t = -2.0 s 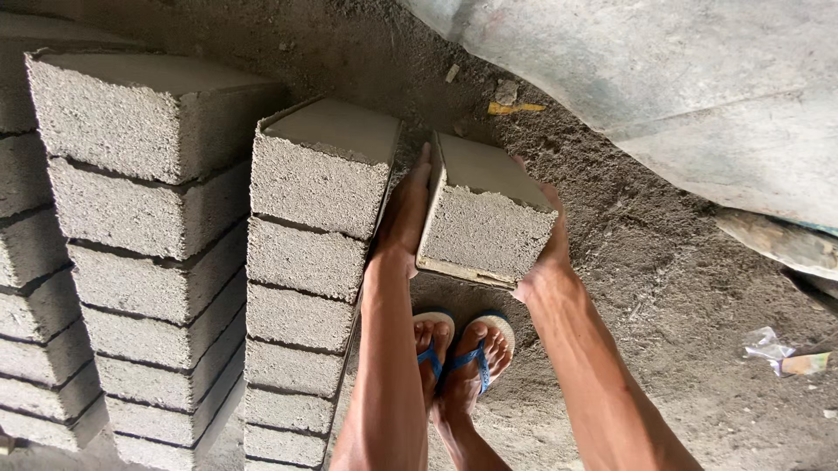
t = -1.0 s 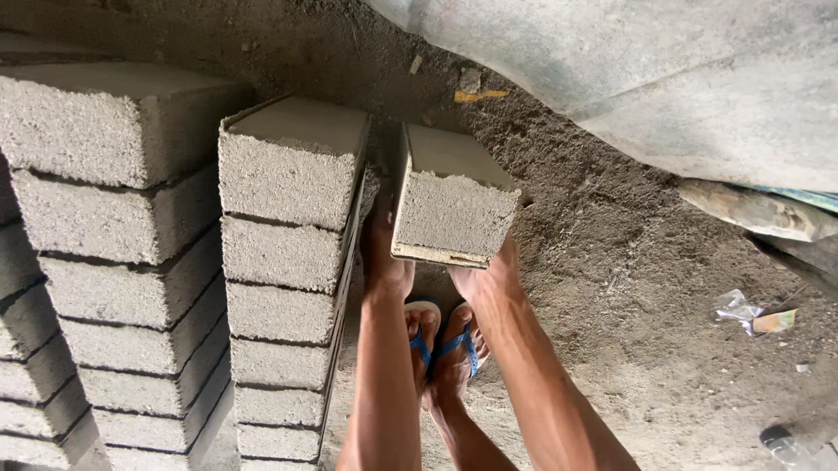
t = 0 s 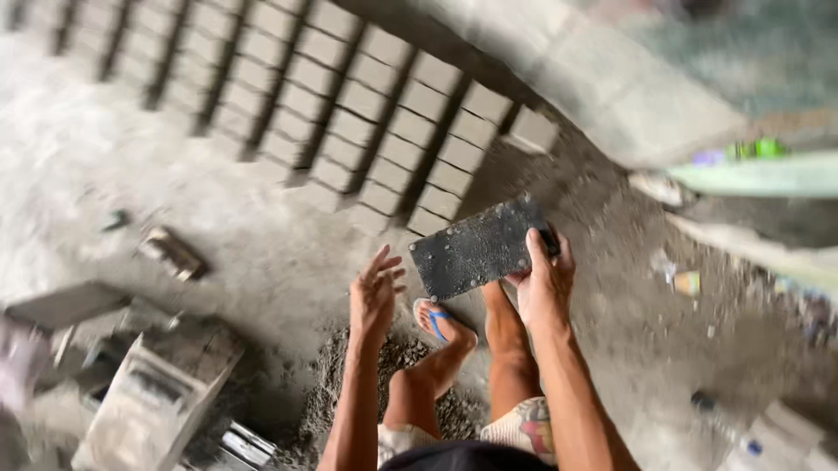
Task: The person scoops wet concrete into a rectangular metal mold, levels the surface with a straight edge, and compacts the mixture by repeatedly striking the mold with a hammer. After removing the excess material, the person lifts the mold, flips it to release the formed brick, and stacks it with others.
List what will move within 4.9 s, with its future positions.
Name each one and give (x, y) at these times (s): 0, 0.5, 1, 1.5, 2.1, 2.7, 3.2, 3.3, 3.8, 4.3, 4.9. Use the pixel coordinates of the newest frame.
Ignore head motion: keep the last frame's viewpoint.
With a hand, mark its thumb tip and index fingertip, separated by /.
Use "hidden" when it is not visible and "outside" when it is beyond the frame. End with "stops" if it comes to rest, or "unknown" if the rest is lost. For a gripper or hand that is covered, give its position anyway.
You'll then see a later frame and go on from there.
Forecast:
black rectangular base plate: (482, 247) (113, 394) outside outside outside (122, 456) (128, 454) (126, 446) stops
rectangular metal mold with handles: hidden (92, 380) (92, 380) (92, 380) (92, 380) (92, 380) (92, 380) (92, 380) (92, 380) (102, 382) (119, 348)
left hand: (393, 276)/(392, 253) (60, 470)/(119, 450) outside outside outside (120, 444)/(143, 433) (124, 443)/(146, 434) (121, 436)/(144, 425) (108, 431)/(117, 424) (106, 367)/(107, 364) (137, 330)/(140, 325)
right hand: (531, 231)/(542, 227) (102, 354)/(130, 315) outside outside outside outside outside (100, 464)/outside outside (67, 425)/(63, 422) (84, 411)/(87, 406)

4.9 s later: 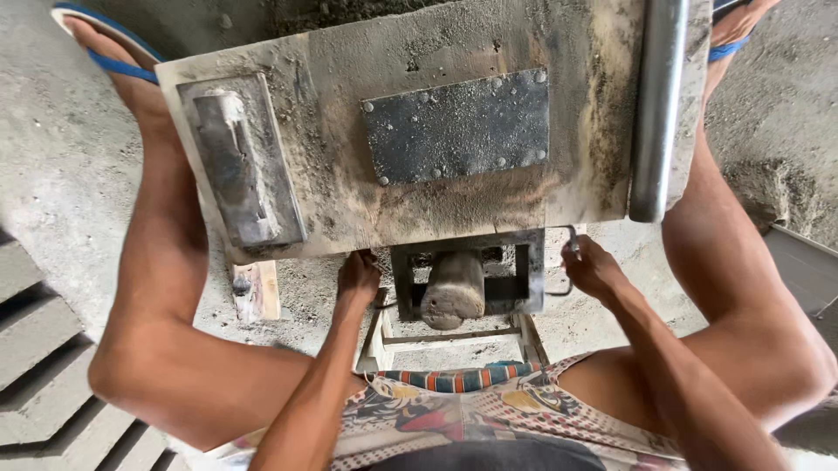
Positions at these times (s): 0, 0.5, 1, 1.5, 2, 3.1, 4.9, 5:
rectangular metal mold with handles: (467, 276) (457, 189) (463, 122) stops
left hand: (375, 274)/(376, 274) (243, 190)/(282, 204) outside outside outside outside outside outside
right hand: (564, 262)/(564, 264) (689, 140)/(646, 160) outside outside outside outside outside (670, 49)/(622, 59)

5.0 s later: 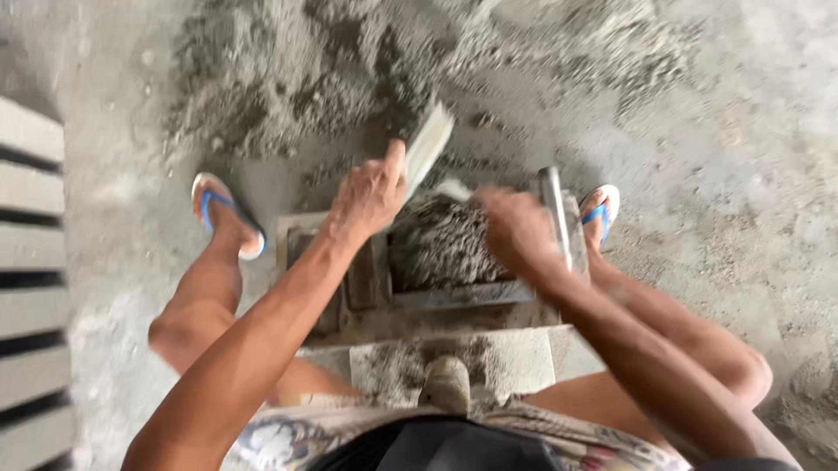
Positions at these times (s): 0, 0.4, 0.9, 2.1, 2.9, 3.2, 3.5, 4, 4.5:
small metal scraper: (426, 148) (451, 239) (368, 138) (408, 227) (329, 218) (338, 230) (382, 130) (349, 174) (354, 207)
small metal scraper: (461, 194) (472, 310) (478, 178) (471, 222) (597, 222) (568, 232) (468, 146) (434, 193) (442, 201)
left hand: (401, 186)/(407, 169) (411, 241)/(432, 242) (371, 140)/(362, 134) (419, 285)/(403, 264) (336, 249)/(329, 215) (339, 234)/(337, 234) (370, 108)/(374, 105) (338, 136)/(338, 136) (349, 186)/(342, 174)
right hand: (541, 224)/(523, 227) (510, 291)/(494, 297) (489, 161)/(492, 163) (504, 266)/(491, 254) (609, 257)/(607, 268) (567, 224)/(582, 225) (483, 135)/(482, 132) (433, 166)/(429, 160) (459, 164)/(458, 169)

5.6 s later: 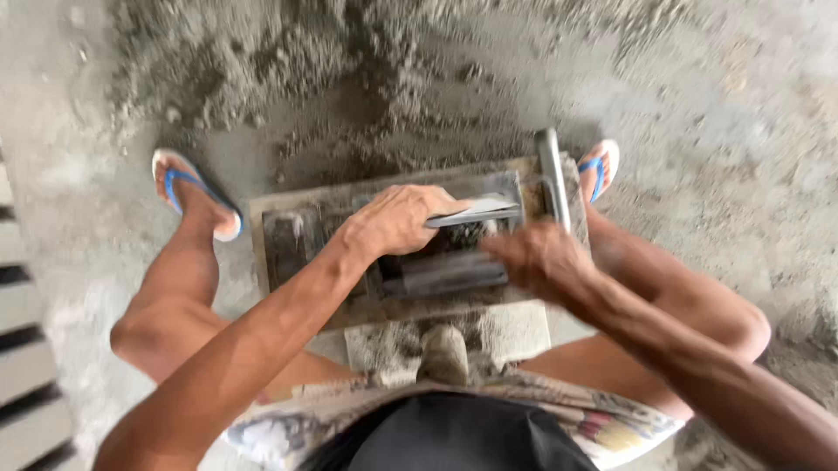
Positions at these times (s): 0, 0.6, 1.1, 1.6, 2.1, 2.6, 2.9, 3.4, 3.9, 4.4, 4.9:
small metal scraper: (469, 212) (399, 88) (387, 75) stops
small metal scraper: (449, 272) (460, 119) (456, 104) stops
wooden press block with handle: (256, 370) (256, 370) (256, 370) (256, 370) (256, 370) (262, 292) (265, 378) (356, 228) (454, 236) (444, 236) (455, 224)
steel rod: (555, 190) (555, 190) (555, 190) (555, 190) (555, 190) (555, 190) (555, 190) (555, 190) (569, 212) (630, 186) (531, 306)
left hand: (430, 234)/(462, 217) (368, 128)/(368, 111) (326, 228)/(336, 246) (274, 217)/(275, 220) (145, 379)/(115, 365) (278, 300)/(251, 279) (240, 381)/(226, 379) (384, 254)/(354, 208) (548, 254)/(509, 217) (523, 252)/(498, 220) (445, 298)/(416, 209)
right hand: (504, 260)/(489, 264) (512, 160)/(514, 124) (539, 210)/(536, 203) (479, 172)/(487, 145) (95, 336)/(100, 327) (245, 304)/(249, 307) (172, 376)/(151, 384) (501, 180)/(502, 166) (558, 208)/(578, 197) (624, 177)/(618, 196) (514, 276)/(514, 293)

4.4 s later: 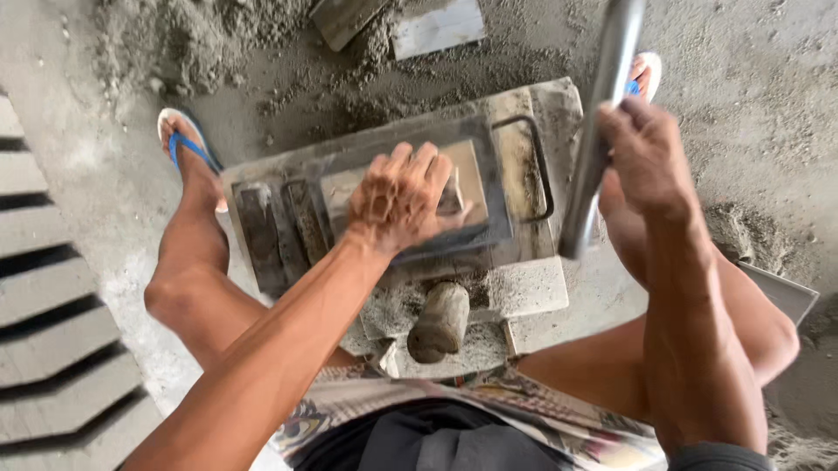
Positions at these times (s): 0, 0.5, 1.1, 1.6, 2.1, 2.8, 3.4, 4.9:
wooden press block with handle: (409, 196) (391, 212) (392, 207) (395, 201) (384, 208) (401, 210) (393, 215) (322, 171)
steel rod: (601, 124) (453, 303) (451, 273) (437, 237) (423, 270) (414, 243) (455, 276) (502, 154)
left hand: (468, 219)/(432, 184) (377, 278)/(340, 180) (369, 263)/(345, 188) (373, 265)/(347, 188) (373, 265)/(346, 186) (371, 268)/(346, 184) (373, 264)/(341, 182) (346, 194)/(330, 150)
right hand: (589, 115)/(585, 139) (428, 258)/(439, 274) (409, 235)/(420, 260) (392, 296)/(410, 273) (403, 278)/(401, 271) (396, 272)/(402, 273) (436, 253)/(429, 275) (333, 189)/(342, 166)

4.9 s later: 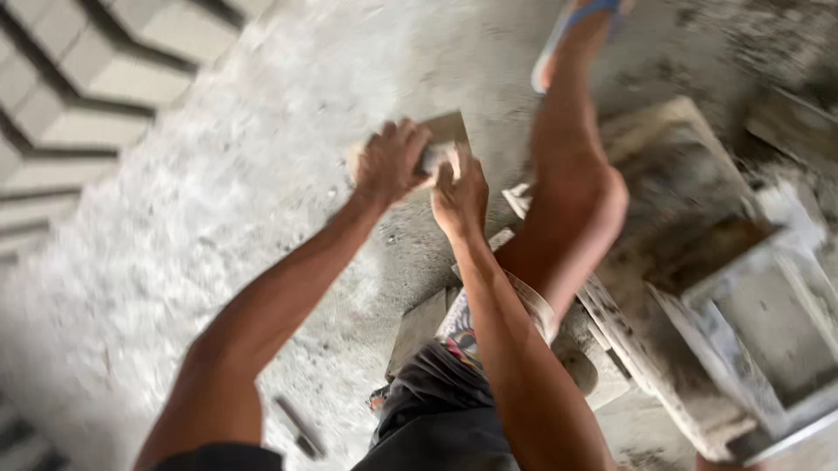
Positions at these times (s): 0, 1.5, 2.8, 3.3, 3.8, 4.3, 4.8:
wooden press block with handle: (412, 157) hidden hidden hidden hidden hidden (306, 312)
wide gray metal scraper: (723, 350) (723, 350) (709, 372) (808, 274) (530, 223) (528, 188) (519, 199)
left hand: (419, 185)/(425, 141) (717, 211)/(707, 162) (813, 323)/(779, 305) (682, 198)/(669, 177) (448, 191)/(446, 159) (359, 182)/(366, 146) (447, 190)/(444, 158)
right hand: (442, 165)/(445, 152) (779, 287)/(768, 287) (706, 375)/(699, 390) (777, 306)/(793, 309) (535, 259)/(549, 250) (527, 199)/(548, 169) (511, 207)/(549, 163)

